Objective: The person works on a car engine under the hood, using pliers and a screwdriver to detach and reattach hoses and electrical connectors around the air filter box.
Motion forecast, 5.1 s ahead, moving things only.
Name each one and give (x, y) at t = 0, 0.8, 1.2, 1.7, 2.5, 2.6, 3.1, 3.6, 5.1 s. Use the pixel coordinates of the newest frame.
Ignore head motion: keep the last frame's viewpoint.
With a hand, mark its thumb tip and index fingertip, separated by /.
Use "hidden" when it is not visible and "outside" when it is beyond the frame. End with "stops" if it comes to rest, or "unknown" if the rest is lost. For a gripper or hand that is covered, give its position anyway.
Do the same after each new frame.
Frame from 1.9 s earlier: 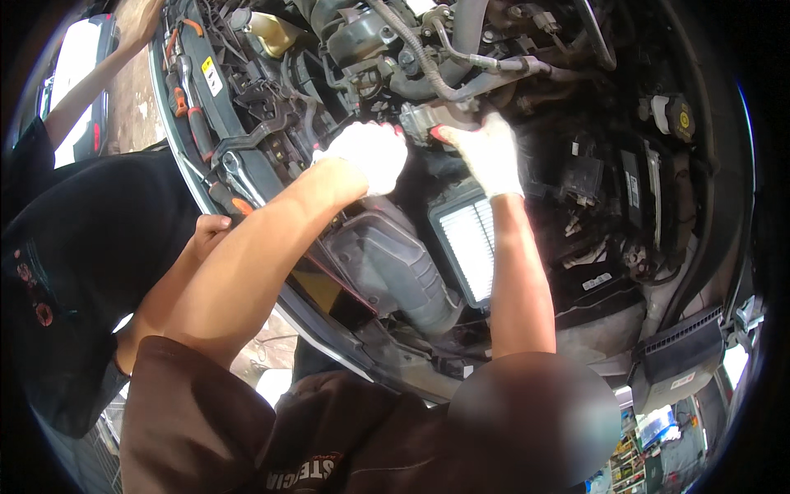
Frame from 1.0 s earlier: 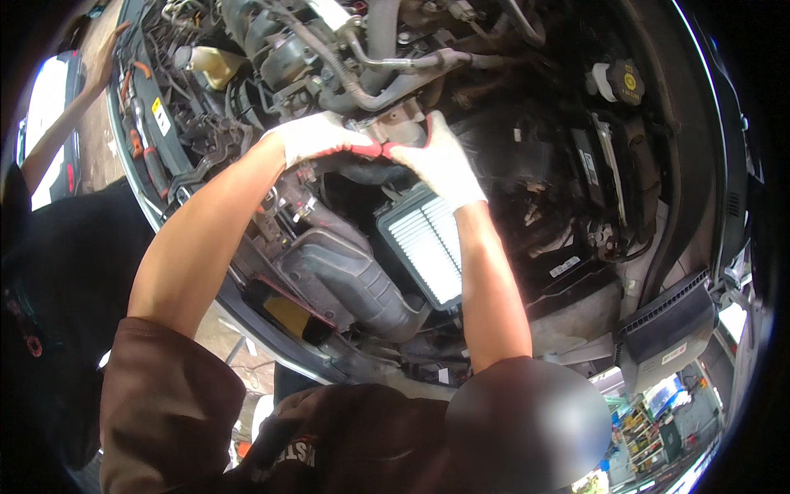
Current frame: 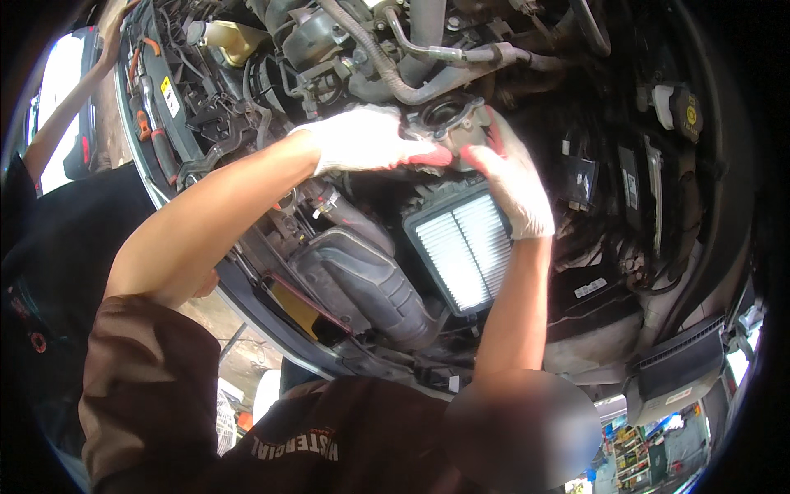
grey metal throttle body: (442, 130) (474, 133) (495, 147) (500, 160) (511, 166) (513, 167) (541, 186) (544, 185) (477, 134)
left hand: (430, 160)/(382, 167) (437, 163)/(410, 129) (407, 308)/(413, 256) (222, 336)/(212, 313) (273, 313)/(278, 319) (300, 284)/(313, 291) (235, 289)/(301, 256) (234, 292)/(275, 273) (103, 161)/(110, 154)
right hand: (461, 145)/(474, 114) (482, 128)/(501, 123) (516, 139)/(519, 130) (523, 143)/(523, 137) (530, 148)/(545, 133) (536, 156)/(551, 141) (550, 161)/(564, 148) (558, 175)/(561, 169) (494, 121)/(512, 106)

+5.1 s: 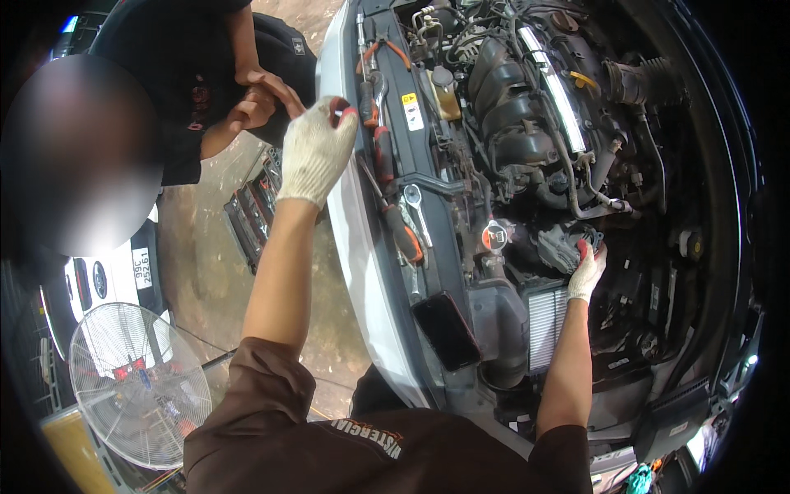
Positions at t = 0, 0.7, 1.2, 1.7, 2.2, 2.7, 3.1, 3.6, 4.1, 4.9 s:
orange and black screwdriver: (401, 232) (411, 246) (422, 243) (396, 143) (396, 118) stops
metal slip-joint pliers: (404, 249) (404, 249) (404, 249) (404, 249) (398, 235) (383, 246) (241, 302) (228, 414) (435, 311) hidden
left hand: (350, 110)/(342, 109) (388, 246)/(409, 231) (398, 229)/(410, 214) (377, 143)/(401, 133) (430, 261)/(404, 258) (366, 228)/(373, 244) (206, 385)/(227, 367) (210, 441)/(156, 344) (442, 324)/(452, 335) (551, 238)/(545, 242)

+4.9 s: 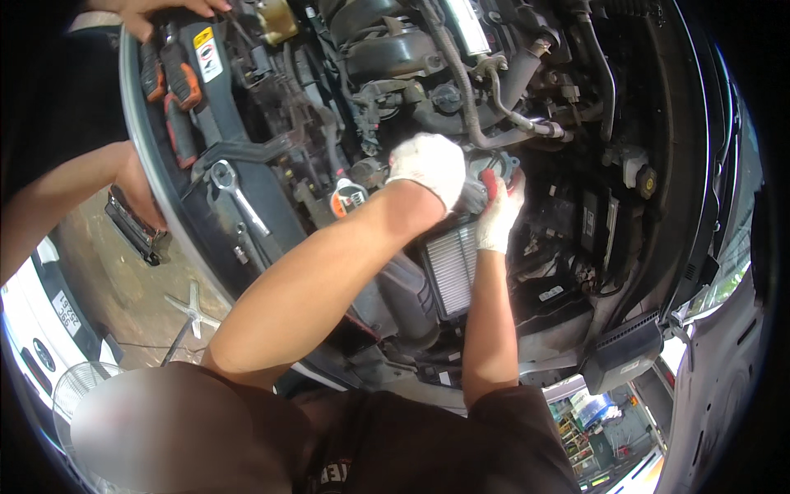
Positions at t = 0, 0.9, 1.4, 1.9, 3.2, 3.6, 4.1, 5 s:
grey metal throttle body: (486, 177) (472, 180) (474, 197) (470, 200) (475, 206) stops
left hand: (447, 169)/(440, 173) (404, 161)/(410, 148) (358, 173)/(383, 162) (354, 176)/(359, 180) (366, 147)/(388, 150) (365, 143)/(387, 150) (361, 141)/(384, 152) (369, 136)/(390, 154)
right hand: (494, 174)/(512, 162) (465, 184)/(499, 164) (459, 190)/(495, 175) (457, 196)/(493, 180) (458, 196)/(492, 181) (461, 197)/(493, 180) (454, 199)/(493, 183) (453, 203)/(495, 186)

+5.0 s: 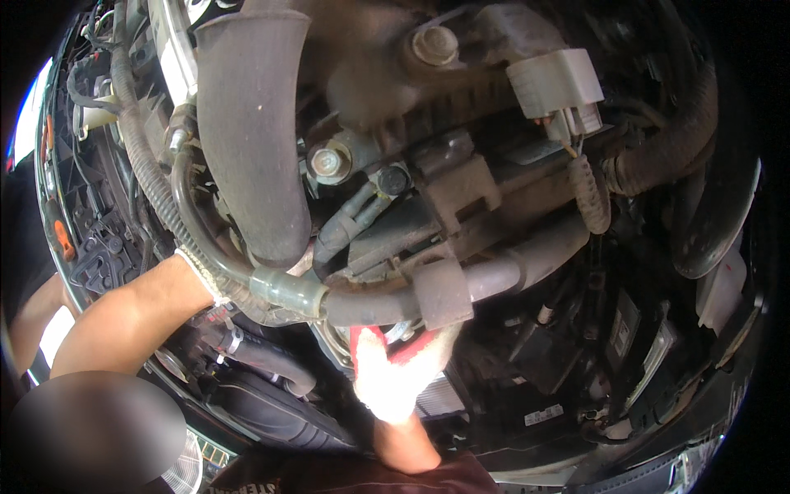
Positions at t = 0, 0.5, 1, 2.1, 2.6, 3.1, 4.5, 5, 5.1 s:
grey metal throttle body: (383, 335) (376, 348) (340, 353) (338, 352) (373, 342) (377, 328) stops
left hand: (264, 215)/(299, 233) (243, 222)/(278, 243) (231, 229)/(268, 251) (241, 227)/(279, 248) (237, 223)/(274, 243) (269, 202)/(304, 224) (267, 205)/(299, 219) (275, 200)/(307, 212) (278, 197)/(310, 209)
right hand: (345, 331)/(441, 285) (341, 332)/(426, 285) (334, 330)/(423, 279) (340, 328)/(426, 280) (338, 325)/(426, 277) (341, 318)/(426, 273) (351, 318)/(438, 274) stops

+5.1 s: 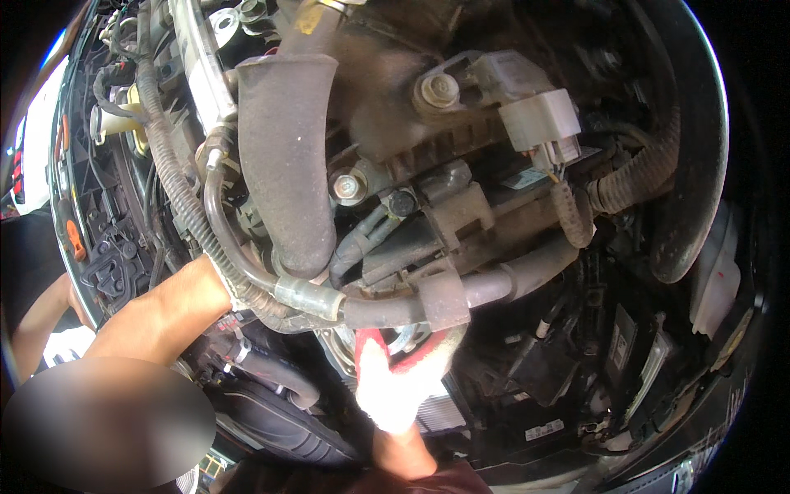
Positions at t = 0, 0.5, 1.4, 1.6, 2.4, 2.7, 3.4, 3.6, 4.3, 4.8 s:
grey metal throttle body: (380, 341) (383, 343) (385, 333) (383, 337) (377, 313) (369, 310) (376, 318) (389, 313) (378, 312) (378, 312)
metal slip-joint pliers: hidden hidden hidden hidden hidden hidden hidden (303, 298) (176, 410) outside
left hand: (291, 214)/(321, 228) (283, 219)/(311, 231) (295, 225)/(321, 235) (301, 216)/(327, 225) (318, 207)/(341, 211) (312, 220)/(333, 224) (319, 280)/(334, 270) (279, 321)/(270, 303) (189, 434)/(200, 423) outside
right hand: (349, 337)/(444, 298) (354, 338)/(447, 303) (357, 328)/(436, 291) (361, 330)/(443, 291) (370, 318)/(434, 279) (361, 318)/(431, 279) (351, 319)/(432, 281) (379, 315)/(448, 280) (412, 422)/(491, 379) outside

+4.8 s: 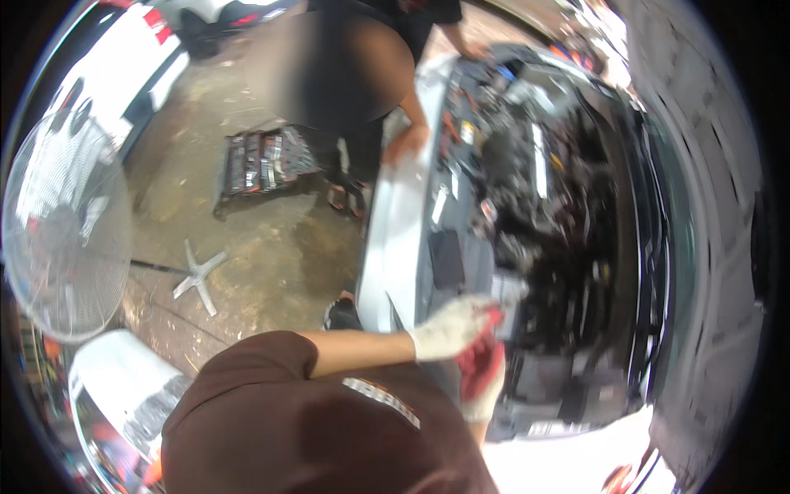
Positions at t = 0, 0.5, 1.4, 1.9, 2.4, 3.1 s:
metal slip-joint pliers: (446, 263) (465, 346) (479, 331) (454, 324) (470, 322) (506, 255)
left hand: (488, 315)/(496, 313) (441, 357)/(444, 361) (467, 333)/(471, 317) (452, 326)/(435, 326) (457, 324)/(456, 318) (503, 261)/(497, 271)
right hand: (493, 335)/(479, 326) (487, 366)/(473, 363) (474, 336)/(478, 318) (441, 338)/(456, 326) (469, 334)/(468, 330) (523, 288)/(520, 286)

